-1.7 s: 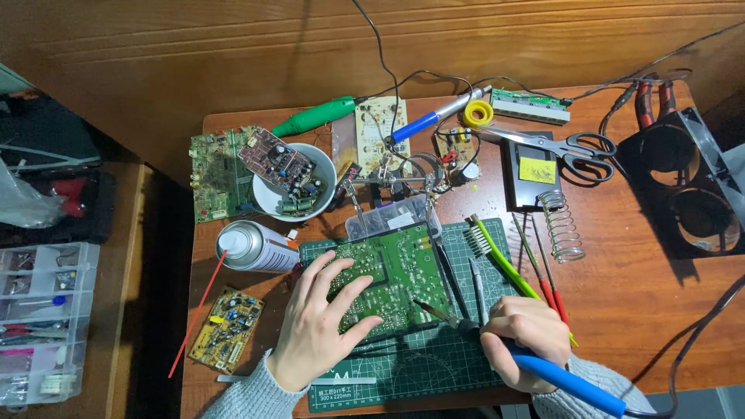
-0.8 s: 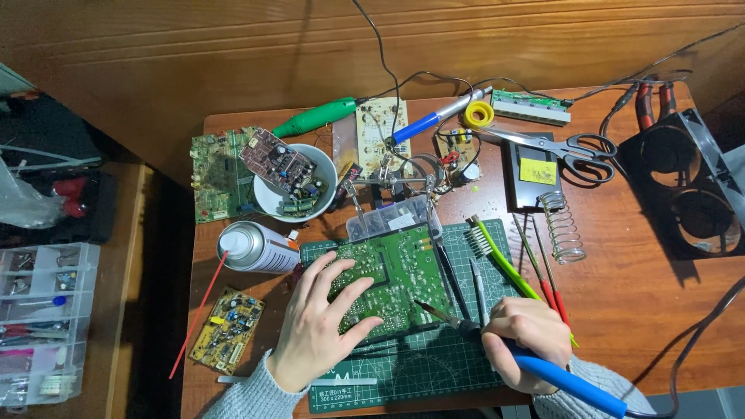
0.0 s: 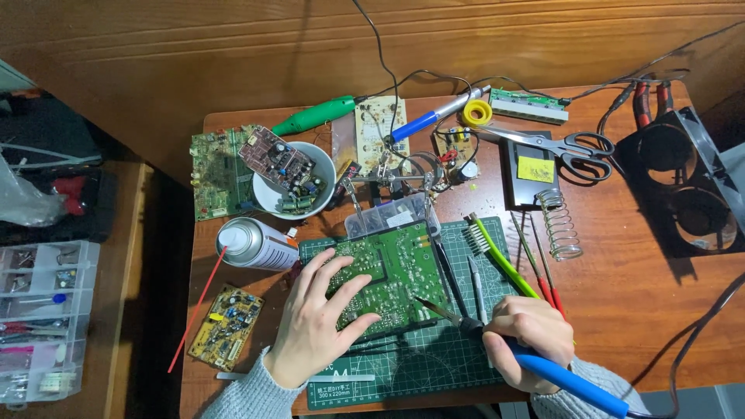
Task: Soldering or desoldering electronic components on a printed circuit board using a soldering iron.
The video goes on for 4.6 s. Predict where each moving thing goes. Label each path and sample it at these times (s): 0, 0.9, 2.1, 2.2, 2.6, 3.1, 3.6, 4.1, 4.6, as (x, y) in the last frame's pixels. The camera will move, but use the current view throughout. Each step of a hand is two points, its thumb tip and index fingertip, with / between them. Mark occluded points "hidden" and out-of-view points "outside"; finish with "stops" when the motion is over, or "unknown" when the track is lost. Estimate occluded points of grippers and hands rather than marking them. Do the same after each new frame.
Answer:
blue-handled soldering iron: (521, 355) (526, 355) (530, 355) (530, 355) (531, 354) (523, 349) (530, 355) (541, 351) (534, 344)
right hand: (485, 332)/(490, 343) (494, 329)/(494, 339) (496, 330)/(498, 341) (498, 330)/(496, 340) (498, 331)/(498, 342) (498, 325)/(493, 335) (505, 331)/(497, 337) (516, 326)/(506, 332) (513, 325)/(499, 321)

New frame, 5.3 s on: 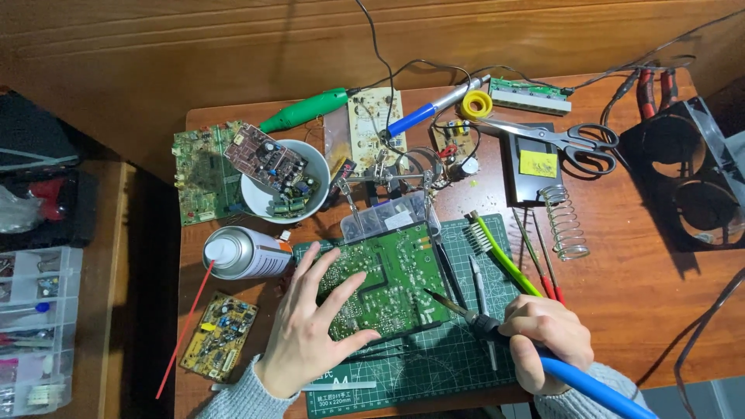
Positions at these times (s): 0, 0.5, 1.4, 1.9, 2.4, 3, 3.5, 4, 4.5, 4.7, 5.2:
blue-handled soldering iron: (544, 358) (543, 361) (516, 362) (496, 359) stops
left hand: (377, 335)/(362, 274) (379, 352)/(366, 272) (379, 353)/(370, 285) stops
right hand: (515, 334)/(503, 334) (516, 335)/(504, 335) (492, 346)/(483, 337) (470, 358)/(466, 336) (474, 357)/(467, 345) stops

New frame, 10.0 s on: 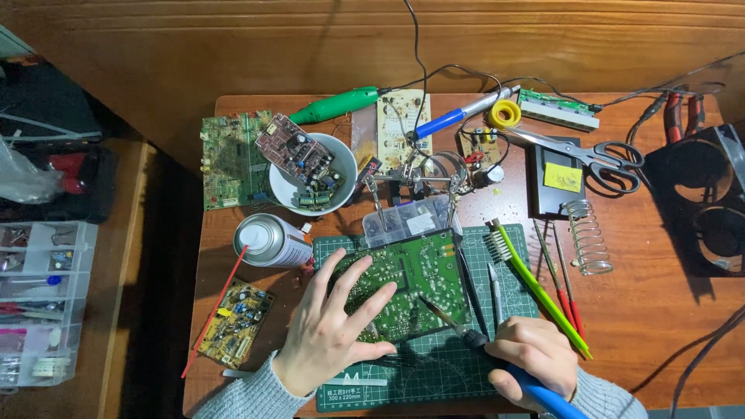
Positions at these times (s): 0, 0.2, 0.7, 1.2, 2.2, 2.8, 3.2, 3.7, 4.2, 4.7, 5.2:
blue-handled soldering iron: (517, 372) (517, 373) (517, 371) (519, 370) (524, 368) (524, 367) (537, 376) (544, 376) stops
right hand: (493, 373)/(486, 349) (493, 370)/(487, 350) (493, 370)/(487, 348) (495, 367)/(488, 348) (495, 354)/(491, 344) (497, 352)/(491, 345) (503, 353)/(496, 351) (523, 355)/(508, 349) stops

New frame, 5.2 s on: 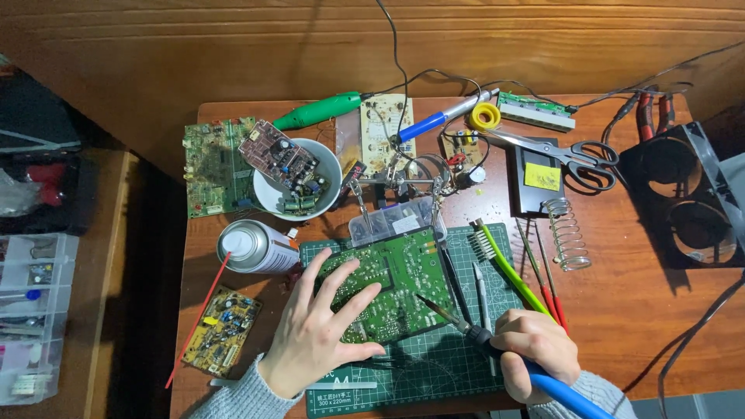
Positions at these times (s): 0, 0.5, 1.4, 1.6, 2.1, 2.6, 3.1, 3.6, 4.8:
blue-handled soldering iron: (526, 368) (516, 374) (505, 367) (504, 366) (501, 365) (511, 366) (507, 363) stops
right hand: (507, 349)/(492, 344) (493, 356)/(483, 356) (479, 363)/(474, 341) (476, 361)/(471, 341) (473, 365)/(471, 339) (491, 355)/(482, 343) (481, 349)/(473, 341) (480, 352)/(473, 341) (476, 338)/(481, 339)

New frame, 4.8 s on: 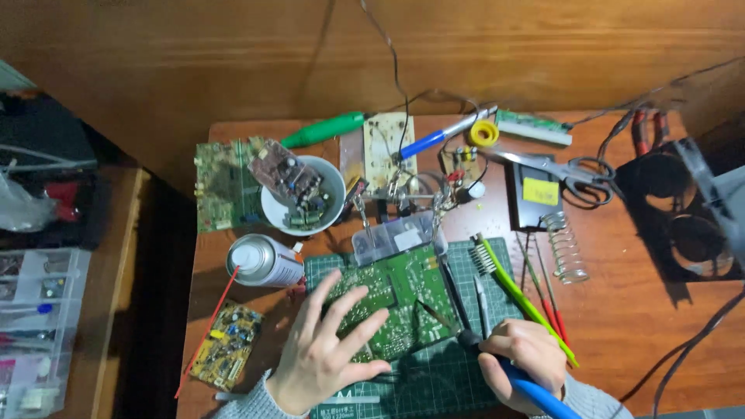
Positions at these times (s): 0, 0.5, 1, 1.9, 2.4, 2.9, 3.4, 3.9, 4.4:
blue-handled soldering iron: (510, 372) (524, 387) (522, 388) (515, 386) (516, 386) (524, 383) (521, 383) stops
right hand: (480, 353)/(485, 354) (500, 367)/(492, 363) (498, 366)/(494, 371) (488, 365)/(485, 365) (490, 362)/(486, 367) (497, 359)/(493, 366) (497, 363)/(490, 365) stops

